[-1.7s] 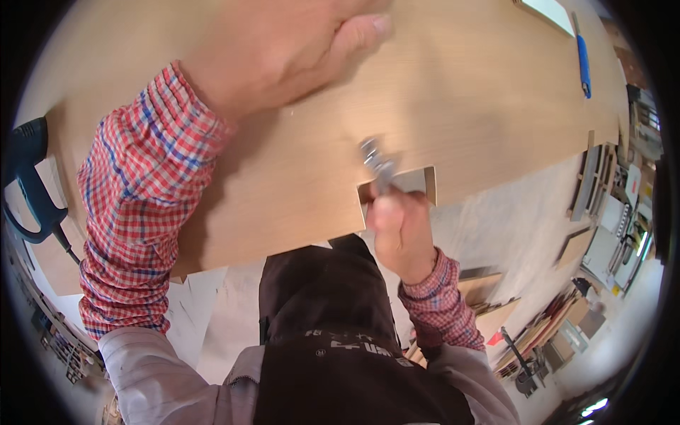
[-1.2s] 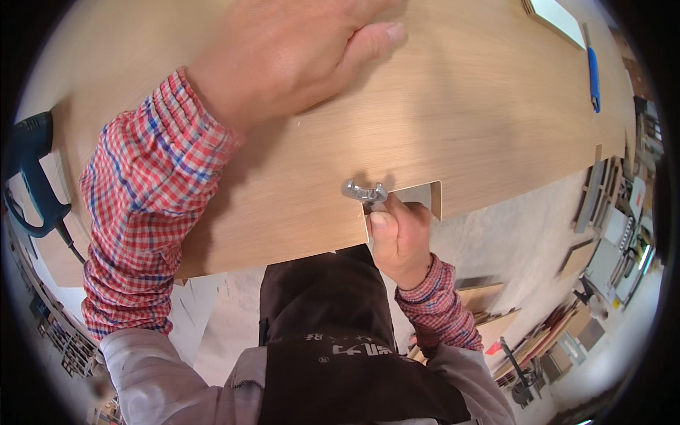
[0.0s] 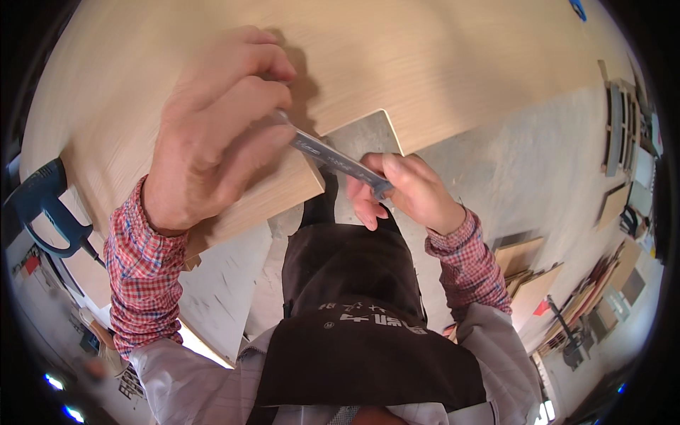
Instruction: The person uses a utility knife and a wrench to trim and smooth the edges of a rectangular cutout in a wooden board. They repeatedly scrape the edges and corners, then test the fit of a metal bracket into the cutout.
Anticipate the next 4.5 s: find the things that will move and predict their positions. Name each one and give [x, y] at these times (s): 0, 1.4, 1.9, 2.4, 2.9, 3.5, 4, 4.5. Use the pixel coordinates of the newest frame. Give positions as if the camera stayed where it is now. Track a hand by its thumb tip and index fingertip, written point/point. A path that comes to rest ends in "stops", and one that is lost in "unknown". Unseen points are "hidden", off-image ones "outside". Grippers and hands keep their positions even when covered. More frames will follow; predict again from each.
silver open-end wrench: [327, 155] [363, 159] [359, 144] [366, 149] [369, 163] [357, 139] [352, 146] [369, 162]
left hand: [281, 130]/[272, 102] [266, 208]/[293, 154] [247, 194]/[256, 148] [262, 181]/[283, 137] [277, 182]/[301, 138] [237, 198]/[251, 155] [236, 185]/[244, 148] [237, 186]/[247, 145]
right hand: [377, 160]/[353, 196] [361, 162]/[349, 185] [359, 151]/[344, 161] [359, 159]/[368, 181] [359, 183]/[370, 189] [354, 135]/[350, 172] [342, 162]/[327, 164] [360, 176]/[359, 184]

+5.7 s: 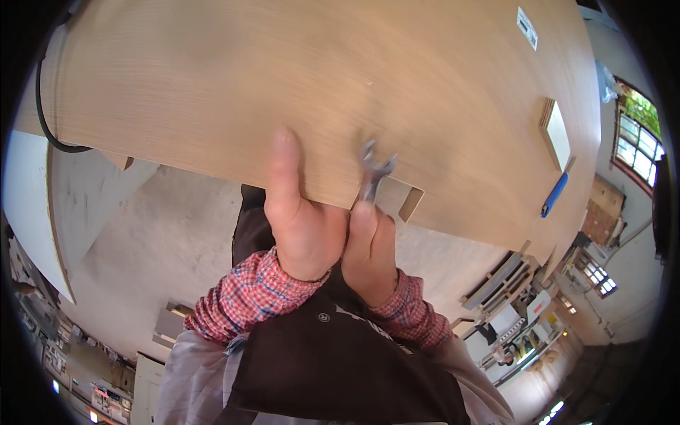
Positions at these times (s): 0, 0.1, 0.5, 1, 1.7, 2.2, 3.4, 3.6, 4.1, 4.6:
silver open-end wrench: [368, 194] [331, 217] [337, 213] [347, 176] [344, 172] [361, 154] [343, 157] [349, 144] [363, 164] [324, 170]
left hand: [265, 132]/[307, 101] [261, 143]/[306, 121] [293, 326]/[285, 252] [489, 101]/[504, 79] [388, 187]/[463, 162] [399, 188]/[462, 159] [382, 187]/[449, 164] [387, 178]/[466, 161] [395, 211]/[421, 221] [401, 200]/[413, 212]
right hand: [349, 204]/[336, 207] [328, 235]/[323, 234] [346, 229]/[327, 226] [343, 176]/[315, 173] [339, 153]/[362, 143] [374, 154]/[368, 136] [344, 148]/[371, 125] [347, 145]/[359, 125] [354, 159]/[383, 123] [328, 162]/[359, 146]

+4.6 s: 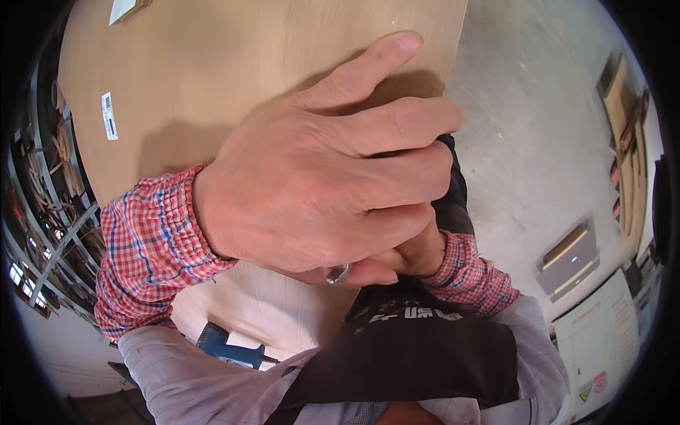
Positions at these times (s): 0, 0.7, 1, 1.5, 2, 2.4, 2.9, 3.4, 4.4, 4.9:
silver open-end wrench: [344, 268] [461, 230] [391, 235] [344, 226] [453, 240] [393, 219] [450, 218] [426, 209] [349, 213] [422, 233]
left hand: [367, 220]/[392, 190] [393, 301]/[441, 141] [308, 300]/[317, 95] [370, 246]/[408, 163] [287, 204]/outside [349, 128]/[385, 9] [365, 221]/[431, 37] [344, 269]/[416, 40] [323, 226]/[321, 101] [226, 221]/[281, 43]
right hand: [342, 257]/[337, 205] [419, 250]/[435, 225] [388, 256]/[386, 239] [332, 238]/[314, 197] [449, 255]/[409, 241] [381, 231]/[365, 213] [392, 207]/[377, 191] [378, 209]/[370, 192] [340, 231]/[332, 193] [396, 259]/[379, 259]

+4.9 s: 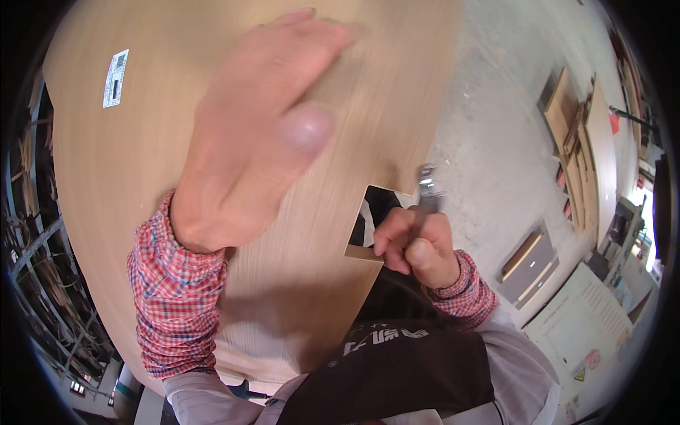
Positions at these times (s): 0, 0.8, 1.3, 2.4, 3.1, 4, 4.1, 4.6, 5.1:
silver open-end wrench: [423, 212] [387, 195] [367, 185] [380, 209] [371, 219] [462, 198] [459, 214] [371, 197] [364, 202]
left hand: [339, 122]/[335, 36] [379, 216]/[381, 139] [298, 202]/[303, 63] [259, 263]/[214, 227] [262, 261]/[210, 224] [350, 237]/[247, 231] [323, 234]/[228, 235] [263, 251]/[204, 237] [301, 256]/[252, 223]
right hand: [407, 236]/[382, 251] [369, 225]/[361, 221] [374, 223]/[386, 218] [370, 218]/[377, 215] [363, 236]/[380, 218] [455, 211]/[456, 211] [454, 225]/[455, 220] [374, 208]/[385, 207] [371, 218]/[390, 212]

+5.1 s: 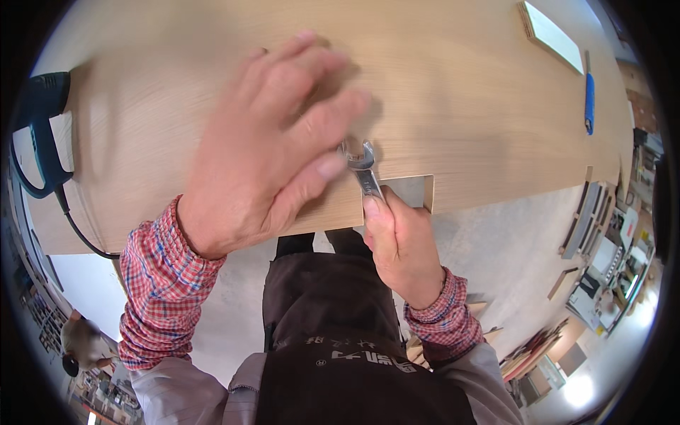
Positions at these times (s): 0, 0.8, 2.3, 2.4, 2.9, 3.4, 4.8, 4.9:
silver open-end wrench: [371, 189] [378, 188] [358, 244] [363, 259] [365, 207] [387, 189] [386, 171] [386, 171]
left hand: [336, 149]/[352, 87] [354, 171]/[334, 133] [318, 225]/[282, 191] [320, 241]/[291, 205] [320, 158]/[322, 141] [335, 113]/[352, 103] [426, 138]/[400, 84] [427, 139]/[387, 94]
right hand: [364, 202]/[369, 216] [385, 224]/[385, 230] [362, 268]/[373, 268] [361, 282]/[370, 275] [342, 245]/[358, 236] [347, 225]/[359, 226] [363, 210]/[336, 227] [365, 209]/[334, 227]

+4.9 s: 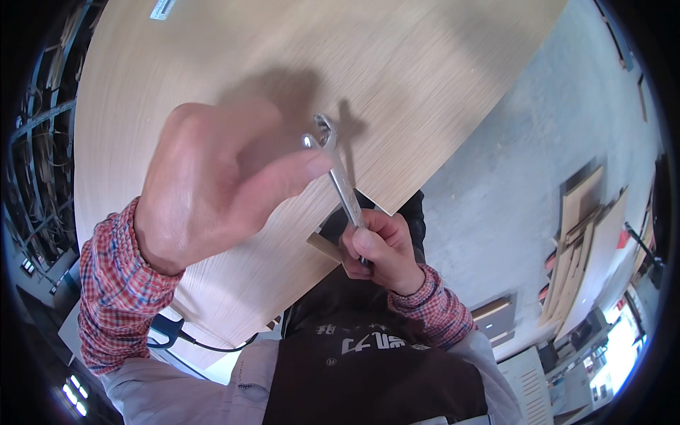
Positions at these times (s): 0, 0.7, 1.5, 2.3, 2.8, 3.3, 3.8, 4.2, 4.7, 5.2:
silver open-end wrench: [344, 188] [395, 202] [550, 15] outside stops
blue-handled utility knife: hidden hidden hidden hidden [312, 308] [339, 316] [318, 313] [305, 304] [290, 317] [299, 318]
left hand: [314, 164]/[258, 164] [389, 132]/[357, 143] [231, 126]/[192, 70] [480, 265]/[469, 227] [465, 288]/[418, 244] [399, 271]/[368, 237] [387, 263]/[366, 259] [369, 260]/[349, 275] [371, 266]/[350, 284] [367, 268]/[349, 290]
right hand: [353, 231]/[352, 252] [376, 238]/[370, 276] [532, 67]/[540, 89] unknown

